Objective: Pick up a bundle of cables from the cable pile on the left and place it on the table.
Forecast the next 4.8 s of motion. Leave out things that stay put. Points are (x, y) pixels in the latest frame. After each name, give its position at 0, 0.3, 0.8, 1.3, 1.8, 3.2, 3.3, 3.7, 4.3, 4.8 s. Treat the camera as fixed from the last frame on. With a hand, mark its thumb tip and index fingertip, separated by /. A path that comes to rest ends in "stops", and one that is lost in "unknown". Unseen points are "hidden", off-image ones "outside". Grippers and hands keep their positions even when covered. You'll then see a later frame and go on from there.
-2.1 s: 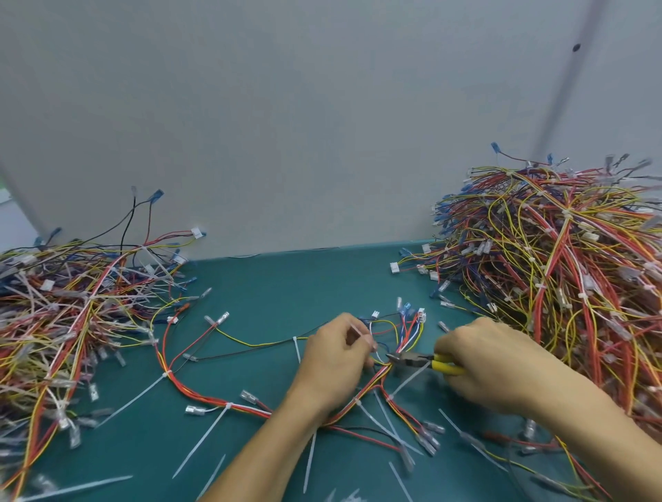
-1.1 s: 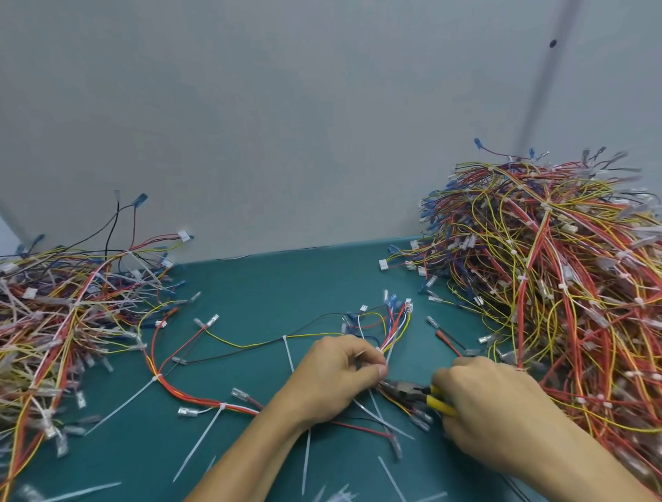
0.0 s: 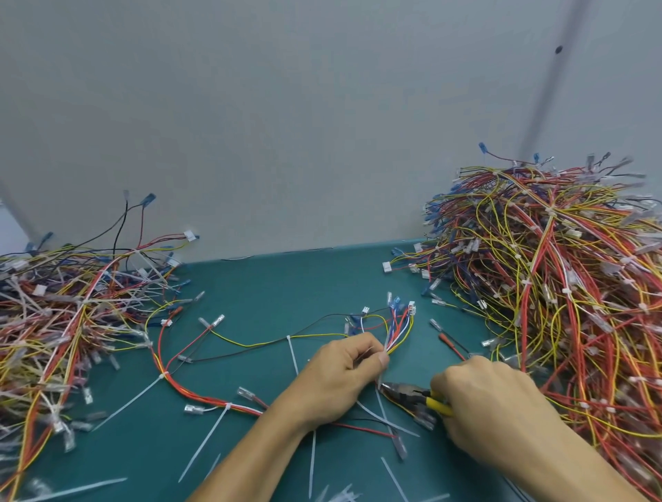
yellow-handled wire cutters: (426, 401) (436, 384) (396, 332) (367, 356) (381, 342) (389, 374) (390, 374) (388, 373) (390, 355) (384, 356)
multicolored cable bundle: (336, 419) (328, 415) (360, 384) (353, 402) (323, 412) (319, 414) (319, 414) (318, 414) stops
bunch of white zip tie offcuts: hidden (349, 308) (355, 389) (349, 390) (325, 350) (324, 348) (324, 349) (324, 349) (307, 333) (272, 331)
left hand: (388, 353)/(381, 372) (343, 334)/(357, 331) (355, 394)/(366, 379) (355, 396)/(347, 404) (340, 363)/(335, 378) (336, 365)/(333, 380) (337, 364)/(334, 379) (337, 365)/(334, 380) (308, 350)/(308, 359) (281, 356)/(280, 341)
right hand: (446, 395)/(443, 388) (439, 383)/(455, 380) (399, 333)/(407, 330) (373, 374)/(378, 370) (386, 361)/(382, 355) (411, 374)/(392, 365) (409, 374)/(391, 366) (397, 369)/(387, 366) (394, 361)/(411, 359) (381, 374)/(408, 365)

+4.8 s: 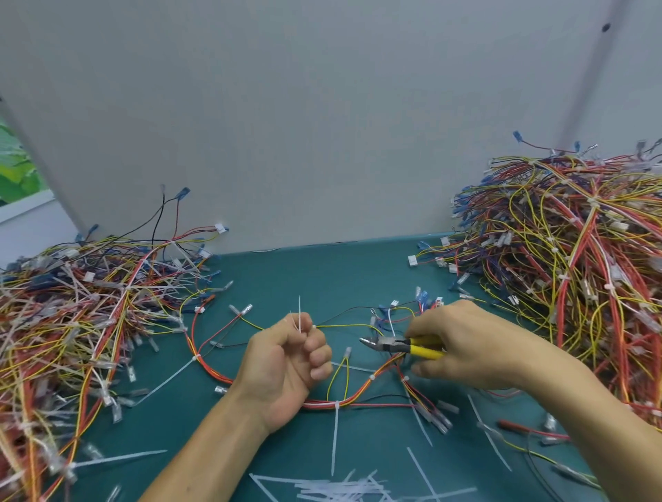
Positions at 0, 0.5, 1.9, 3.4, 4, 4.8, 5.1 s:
yellow-handled wire cutters: (411, 347) (401, 375) (382, 394) (383, 375) (395, 375) (372, 396) (372, 394)
multicolored cable bundle: (341, 404) (340, 404) (331, 405) (351, 390) (372, 406) (362, 402) (363, 402)
bunch of white zip tie offcuts: (300, 319) (328, 387) (320, 360) hidden (310, 381) (313, 366) (314, 366)
left hand: (309, 344)/(308, 329) (339, 433)/(343, 398) (334, 378)/(330, 385) (267, 380)/(275, 370) (327, 384)/(315, 405) (323, 375)/(307, 386) (324, 376)/(304, 388)
right hand: (408, 365)/(436, 357) (407, 381)/(417, 372) (397, 381)/(393, 377) (382, 377)/(400, 372) (402, 401)/(396, 375) (376, 400)/(383, 381) (377, 394)/(379, 379)

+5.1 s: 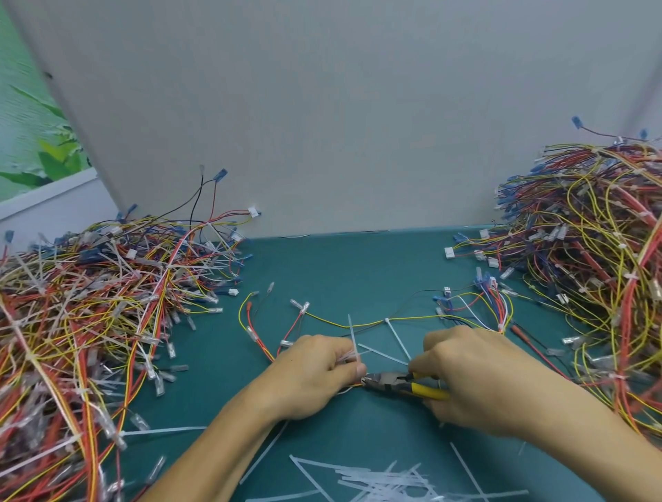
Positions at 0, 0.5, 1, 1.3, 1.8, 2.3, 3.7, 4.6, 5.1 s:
yellow-handled wire cutters: (413, 386) (412, 382) (411, 379) (410, 381) (411, 384) (409, 354) (393, 379) (385, 373) (357, 388)
multicolored cable bundle: (403, 394) (403, 392) (402, 390) (403, 390) (402, 392) (395, 388) (382, 393) (413, 454) (490, 427)
bunch of white zip tie offcuts: (352, 354) (351, 353) (349, 353) (349, 353) (345, 346) (268, 305) (279, 350) (292, 355) (286, 333)
left hand: (362, 365)/(342, 376) (362, 365)/(342, 373) (360, 361)/(339, 372) (361, 359)/(339, 371) (355, 351)/(339, 363) (280, 299)/(275, 307) (277, 371)/(287, 362) (312, 405)/(301, 368) (313, 368)/(290, 318)
right hand: (419, 387)/(419, 372) (409, 376)/(406, 358) (411, 378)/(410, 359) (415, 373)/(415, 365) (414, 380)/(411, 364) (396, 368)/(412, 350) (378, 397)/(388, 377) (365, 389)/(377, 361) (376, 434)/(355, 397)

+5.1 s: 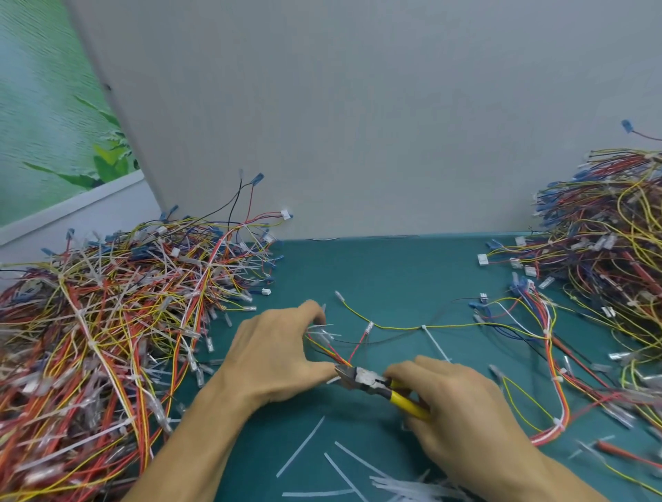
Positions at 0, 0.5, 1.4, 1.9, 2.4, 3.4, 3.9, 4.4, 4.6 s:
yellow-handled wire cutters: (392, 391) (409, 382) (390, 404) (382, 402) (382, 403) (443, 339) (429, 333) (430, 319) (446, 316)
multicolored cable bundle: (533, 440) (427, 429) (402, 424) (395, 422) (396, 421) (462, 434) (461, 435) (460, 434) (450, 442)
bunch of white zip tie offcuts: (321, 333) (342, 360) (350, 345) (349, 345) (349, 345) (342, 306) (383, 317) (397, 339) (393, 351)
left hand: (348, 369)/(324, 319) (352, 380)/(340, 386) (354, 365)/(334, 373) (352, 364)/(334, 373) (352, 365)/(333, 373) (351, 328)/(365, 335) (395, 338)/(399, 320) (415, 335)/(402, 344) (410, 356)/(401, 369)
right hand: (411, 439)/(390, 400) (399, 395)/(414, 380) (398, 407)/(399, 391) (411, 437)/(402, 406) (405, 400)/(395, 400) (447, 346)/(461, 346) (431, 338)/(435, 326) (404, 335)/(419, 336) (447, 337)/(443, 333)

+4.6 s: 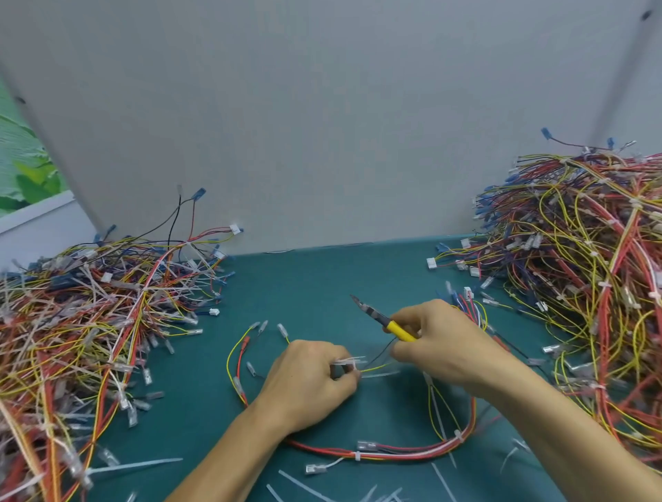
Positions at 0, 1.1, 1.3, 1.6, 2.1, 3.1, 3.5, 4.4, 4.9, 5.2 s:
yellow-handled wire cutters: (391, 325) (401, 362) (401, 363) (397, 366) (397, 371) (465, 307) (463, 326) (474, 259) (474, 260) (479, 260)
multicolored cable bundle: (398, 454) (401, 454) (401, 455) (401, 457) (401, 458) (429, 449) (416, 453) (366, 371) stops
bunch of white zip tie offcuts: (349, 362) (345, 338) (345, 339) (347, 339) (347, 340) (430, 491) (430, 491) hidden hidden hidden
left hand: (358, 369)/(350, 383) (350, 350)/(337, 366) (350, 350)/(341, 365) (354, 355)/(346, 365) (354, 356)/(344, 366) unknown
right hand: (392, 346)/(389, 343) (417, 355)/(398, 353) (419, 355)/(404, 357) (424, 351)/(399, 359) (425, 361)/(409, 363) (460, 324)/(475, 324) (461, 345)/(473, 339) (435, 265)/(446, 269) stops

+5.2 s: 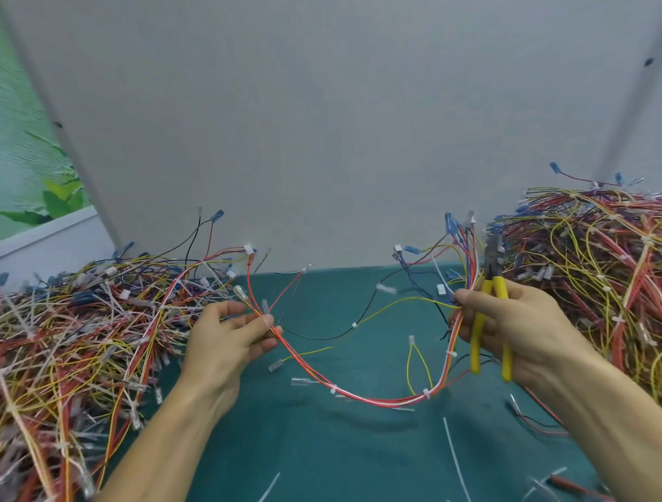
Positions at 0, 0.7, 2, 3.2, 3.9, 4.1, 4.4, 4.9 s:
yellow-handled wire cutters: (493, 292) (490, 321) (449, 306) (397, 341) (456, 237) (489, 187) (599, 110) outside
multicolored cable bundle: (381, 402) (355, 379) (387, 415) (353, 402) (390, 296) (420, 297) (490, 276) outside
left hand: (269, 316)/(247, 304) (236, 306)/(236, 306) (331, 331)/(335, 321) (331, 306)/(339, 296) (361, 340)/(353, 291) (349, 349)/(330, 301) (343, 378)/(324, 328) (347, 375)/(331, 331)
right hand: (451, 292)/(462, 297) (443, 316)/(458, 322) (421, 317)/(422, 306) (372, 341)/(379, 349) (428, 220)/(424, 222) (462, 169)/(459, 174) (552, 93)/(547, 105) outside

